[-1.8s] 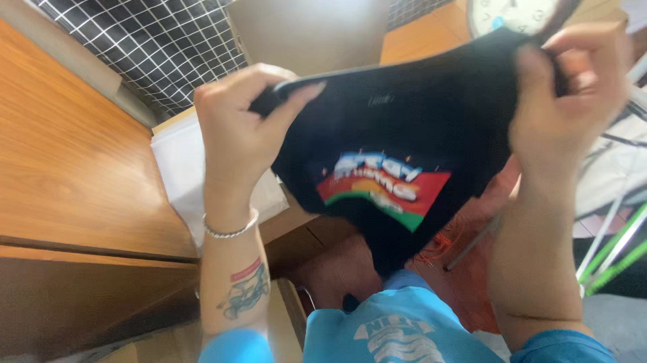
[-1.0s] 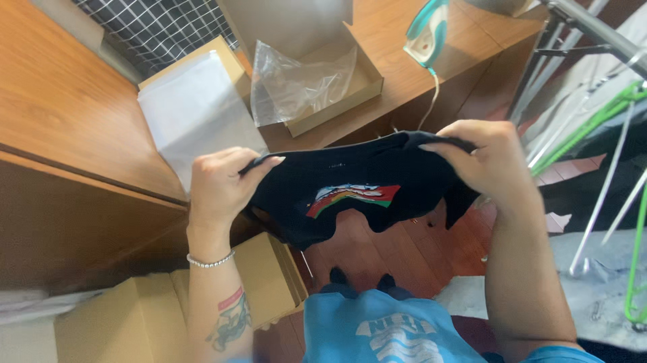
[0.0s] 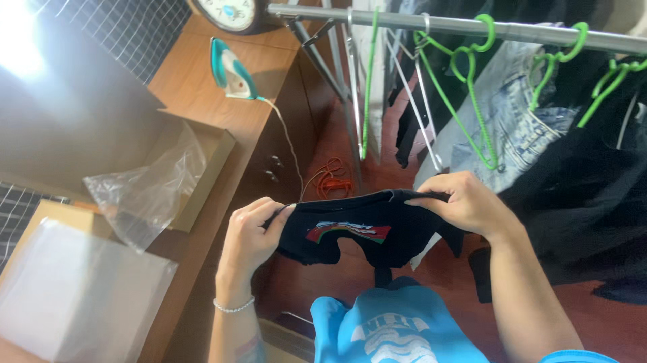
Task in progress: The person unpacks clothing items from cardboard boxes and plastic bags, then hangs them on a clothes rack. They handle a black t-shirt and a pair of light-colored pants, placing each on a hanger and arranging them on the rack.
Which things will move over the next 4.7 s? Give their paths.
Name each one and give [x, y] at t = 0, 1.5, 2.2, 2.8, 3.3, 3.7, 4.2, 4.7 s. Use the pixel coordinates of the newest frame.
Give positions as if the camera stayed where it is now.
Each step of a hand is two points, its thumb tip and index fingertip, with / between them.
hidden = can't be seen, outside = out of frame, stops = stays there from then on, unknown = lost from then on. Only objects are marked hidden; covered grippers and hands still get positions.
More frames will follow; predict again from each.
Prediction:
black printed t-shirt: [354, 227] [368, 224] [357, 222] [355, 250] [329, 239] [309, 241] [296, 230] [295, 230]
green plastic hanger: [465, 86] [453, 77] [597, 139] [485, 97] [489, 86] [396, 127] [307, 159] [301, 168]
left hand: [293, 207]/[289, 218] [355, 185]/[349, 194] [351, 184]/[346, 195] [334, 190]/[345, 206] [310, 183]/[315, 202] [293, 173]/[300, 198] [222, 176]/[239, 191] [187, 172]/[220, 187]
right hand: [410, 200]/[413, 202] [458, 66]/[456, 71] [594, 167]/[583, 162] [455, 105]/[462, 101] [462, 88]/[470, 84] [366, 117]/[370, 127] [323, 142]/[318, 155] [324, 160]/[305, 159]

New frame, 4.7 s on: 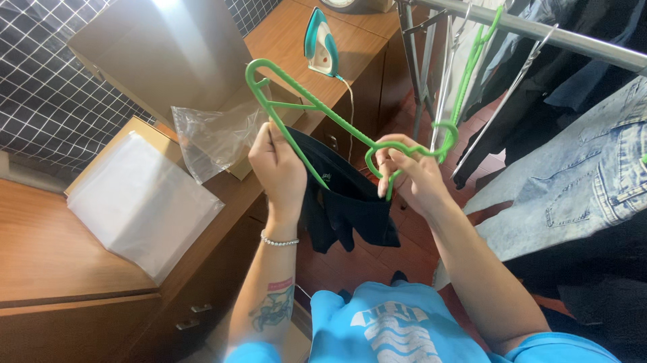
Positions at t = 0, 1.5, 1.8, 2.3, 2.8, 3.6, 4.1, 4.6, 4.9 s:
black printed t-shirt: [344, 207] [341, 207] [338, 203] [338, 205] [387, 213] [389, 215] [395, 217] [407, 221] [389, 210]
green plastic hanger: [369, 151] [372, 159] [376, 172] [385, 181] [383, 184] [417, 173] [416, 173] [421, 175] [399, 154]
left hand: [267, 123]/[290, 145] [281, 122]/[294, 153] [252, 114]/[271, 142] [267, 122]/[285, 140] [362, 161]/[353, 172] [335, 191]/[337, 182] [332, 182]/[335, 177] [365, 186]/[359, 193] [340, 169]/[336, 173]
right hand: [392, 150]/[373, 144] [403, 152]/[375, 156] [402, 163]/[374, 168] [407, 170]/[380, 178] [375, 178]/[388, 197] [421, 158]/[416, 173] [420, 153]/[428, 176] [417, 163]/[423, 178] [434, 183]/[434, 149]

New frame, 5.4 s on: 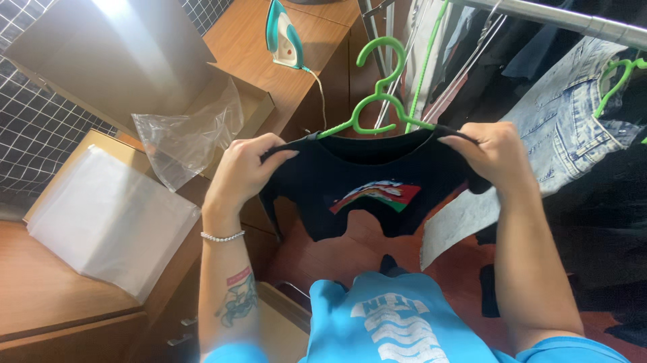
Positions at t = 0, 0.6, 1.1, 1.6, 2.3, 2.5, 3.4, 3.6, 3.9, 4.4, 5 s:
black printed t-shirt: [372, 187] [381, 187] [426, 255] [483, 250] [461, 182] [457, 179] [404, 149] [404, 149] hidden hidden hidden
green plastic hanger: [376, 118] [388, 116] [458, 199] [547, 144] [547, 69] [540, 69] hidden hidden hidden hidden hidden
clear plastic zip bag: [188, 138] [188, 138] [188, 138] [188, 138] [188, 138] [188, 138] [188, 138] [185, 136] [193, 133] [88, 113] [100, 177]
left hand: [293, 151]/[283, 157] [307, 148]/[289, 155] [375, 172]/[371, 170] [466, 155]/[474, 121] [473, 130]/[476, 95] [474, 127]/[474, 89] [192, 183]/[188, 180] [176, 189]/[164, 196] [181, 172]/[183, 177] [46, 142]/[51, 158] outside
right hand: [444, 138]/[476, 156] [466, 146]/[482, 162] [528, 300]/[523, 299] [515, 227]/[513, 235] [509, 119]/[517, 131] [504, 123]/[515, 133] [255, 160]/[260, 161] [237, 160]/[243, 161] [208, 144]/[212, 144] [132, 87]/[123, 62] [68, 102]/[80, 109]

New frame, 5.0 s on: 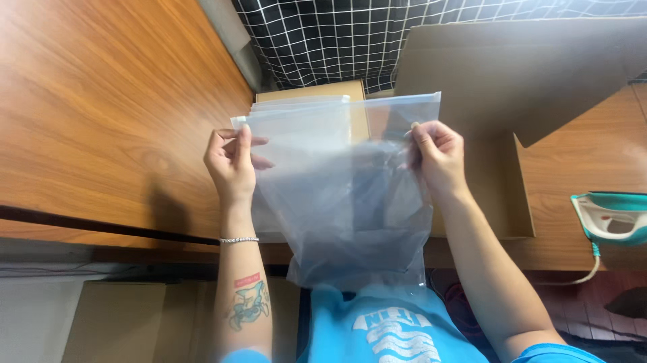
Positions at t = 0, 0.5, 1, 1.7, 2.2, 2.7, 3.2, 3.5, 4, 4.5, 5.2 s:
clear plastic zip bag: [349, 192] [310, 179] [306, 164] [313, 173] [309, 164] [309, 165] [303, 164] [303, 162] [307, 165] stops
brown cardboard mailer box: [475, 151] [475, 151] [475, 151] [475, 151] [475, 151] [475, 151] [475, 151] [475, 151] [475, 151] [475, 149] [460, 154]
left hand: [245, 128]/[243, 137] [246, 146]/[248, 141] [258, 139]/[228, 128] [274, 182]/[274, 188] [266, 148]/[264, 151] [262, 212]/[265, 216] [283, 198]/[271, 185] [299, 174]/[290, 158] [351, 138]/[347, 122] [428, 86]/[410, 65] [428, 97]/[409, 75]
right hand: [410, 124]/[408, 138] [366, 132]/[358, 135] [343, 94]/[359, 89] [315, 152]/[312, 132] [307, 154]/[302, 136] [306, 156]/[300, 142] [308, 157]/[303, 138] [320, 173]/[320, 153] [487, 174]/[486, 163] [603, 122]/[618, 104] [581, 126]/[574, 136]

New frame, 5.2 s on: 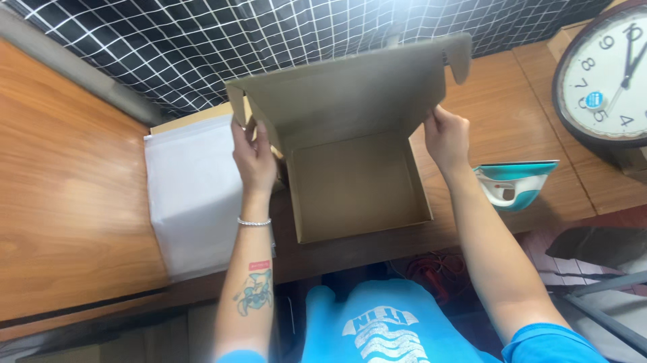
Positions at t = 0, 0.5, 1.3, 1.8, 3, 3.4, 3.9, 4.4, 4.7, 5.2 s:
brown cardboard mailer box: [354, 151] [359, 164] [355, 172] [363, 167] [355, 153] [354, 152] [354, 150] [356, 150] [356, 150] [360, 155]
left hand: [260, 123]/[236, 104] [273, 198]/[268, 175] [293, 244]/[296, 215] [257, 184]/[267, 163] [248, 152]/[255, 139] [249, 148]/[250, 138] [248, 149]/[249, 139] [264, 169]/[262, 152] [249, 159]/[264, 154] [264, 168]/[255, 148]
right hand: [432, 113]/[428, 124] [425, 174]/[420, 158] [431, 229]/[415, 198] [461, 162]/[437, 135] [453, 126]/[441, 110] [452, 121]/[438, 107] [453, 119]/[442, 101] [447, 144]/[435, 124] [459, 131]/[437, 126] [442, 153]/[441, 123]

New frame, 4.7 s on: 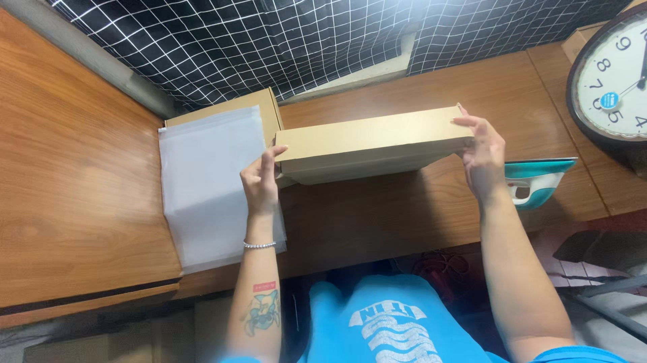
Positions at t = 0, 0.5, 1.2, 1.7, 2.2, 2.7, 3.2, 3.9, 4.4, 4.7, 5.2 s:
brown cardboard mailer box: [371, 145] [375, 150] [383, 171] [291, 241] outside outside outside outside stops
left hand: [270, 149]/[284, 145] [285, 159]/[275, 139] [327, 217]/[304, 189] [241, 347]/[214, 330] outside outside outside outside outside outside outside
right hand: [481, 126]/[458, 121] [462, 148]/[460, 119] [449, 171]/[455, 145] [349, 205]/[333, 177] [217, 348]/[195, 323] outside outside/[58, 346] outside/[50, 356] [183, 353]/[174, 333] [217, 326]/[211, 307] [228, 310]/[233, 293]

